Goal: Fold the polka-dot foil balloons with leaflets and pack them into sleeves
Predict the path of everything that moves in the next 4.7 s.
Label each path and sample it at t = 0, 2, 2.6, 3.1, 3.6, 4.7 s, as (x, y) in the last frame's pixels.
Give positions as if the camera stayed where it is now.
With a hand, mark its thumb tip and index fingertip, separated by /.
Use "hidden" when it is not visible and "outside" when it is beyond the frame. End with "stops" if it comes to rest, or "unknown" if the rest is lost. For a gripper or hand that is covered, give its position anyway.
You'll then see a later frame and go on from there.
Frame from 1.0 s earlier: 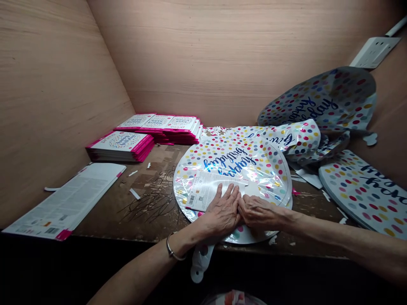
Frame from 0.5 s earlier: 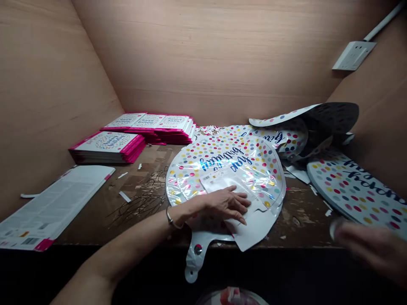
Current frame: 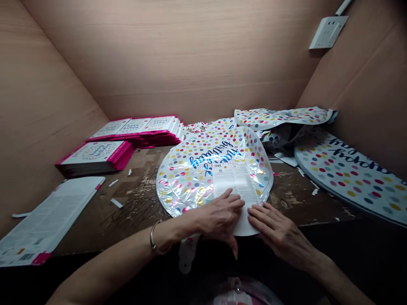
pink and white birthday sleeve: (235, 197) (242, 201) (220, 238) (208, 229) (195, 207) (194, 234)
right hand: (263, 231)/(250, 219) (270, 216)/(254, 207) (252, 181)/(247, 186) unknown

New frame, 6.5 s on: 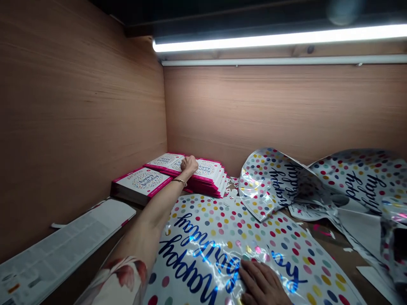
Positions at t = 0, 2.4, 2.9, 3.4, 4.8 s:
polka-dot foil birthday balloon: (226, 250) outside outside hidden hidden
left hand: (201, 160)/(197, 158) (204, 290)/(197, 281) unknown
right hand: (243, 293)/(236, 272) outside outside outside unknown

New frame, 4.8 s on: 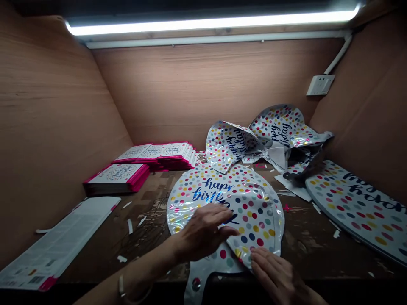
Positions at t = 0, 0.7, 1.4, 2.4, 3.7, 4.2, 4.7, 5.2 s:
polka-dot foil birthday balloon: (248, 225) (252, 238) (237, 221) (241, 204) hidden hidden (275, 194) (288, 212)
pink and white birthday sleeve: (62, 241) (62, 241) (62, 241) (62, 241) (62, 241) (67, 247) (224, 238) (220, 228)
right hand: (265, 275)/(250, 265) (243, 199)/(238, 189) (260, 183)/(257, 172) (253, 199)/(245, 204) unknown

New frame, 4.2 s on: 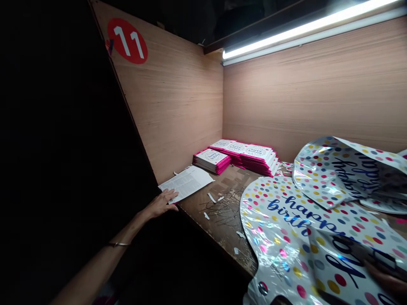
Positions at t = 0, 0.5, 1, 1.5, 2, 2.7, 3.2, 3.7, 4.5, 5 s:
polka-dot foil birthday balloon: hidden outside outside outside outside (395, 286) (384, 278) (379, 281) hidden hidden
pink and white birthday sleeve: (186, 183) (318, 263) (305, 248) (306, 245) (303, 246) (301, 244) (307, 231) (301, 243) (298, 239) (329, 256)
left hand: (177, 205)/(177, 194) (267, 260)/(276, 251) outside outside outside outside outside (284, 242)/(287, 221) (283, 233)/(289, 212) (313, 246)/(314, 224)

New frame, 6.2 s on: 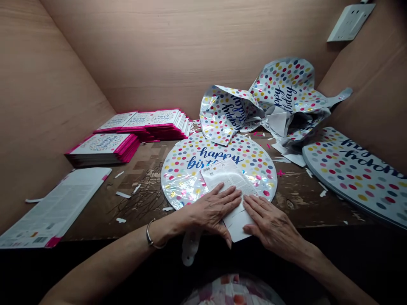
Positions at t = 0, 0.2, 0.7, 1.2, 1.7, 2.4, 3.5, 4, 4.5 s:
pink and white birthday sleeve: (230, 200) (230, 203) (232, 201) (234, 193) (229, 189) (233, 194) (230, 192) (229, 211) (231, 239)
left hand: (234, 245)/(245, 201) (237, 248)/(244, 206) (229, 234)/(235, 218) (245, 226)/(245, 220) (245, 229)/(248, 218) (241, 254)/(231, 230) (233, 223)/(233, 211) (239, 259)/(243, 242) (261, 169)/(262, 179)
right hand: (249, 225)/(243, 203) (256, 237)/(246, 209) (249, 216)/(243, 207) (249, 208)/(245, 211) (251, 213)/(246, 216) (358, 274)/(334, 267) (251, 203)/(255, 205) (269, 244)/(249, 232) (271, 181)/(251, 171)

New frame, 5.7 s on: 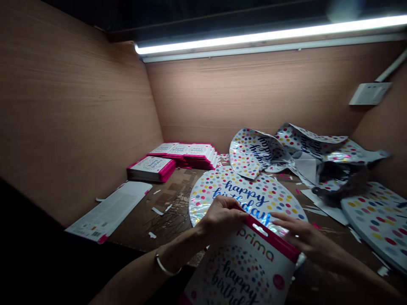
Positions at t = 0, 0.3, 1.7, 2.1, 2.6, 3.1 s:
pink and white birthday sleeve: (242, 269) (246, 247) hidden hidden hidden hidden
left hand: (254, 217)/(248, 219) (244, 209)/(236, 198) (217, 201)/(218, 195) (230, 227)/(235, 214) (226, 227)/(233, 212) (223, 223)/(229, 210)
right hand: (281, 242)/(273, 239) (274, 223)/(273, 231) (243, 261)/(238, 240) (234, 245)/(231, 241) (271, 140)/(277, 136) (270, 148)/(267, 153)

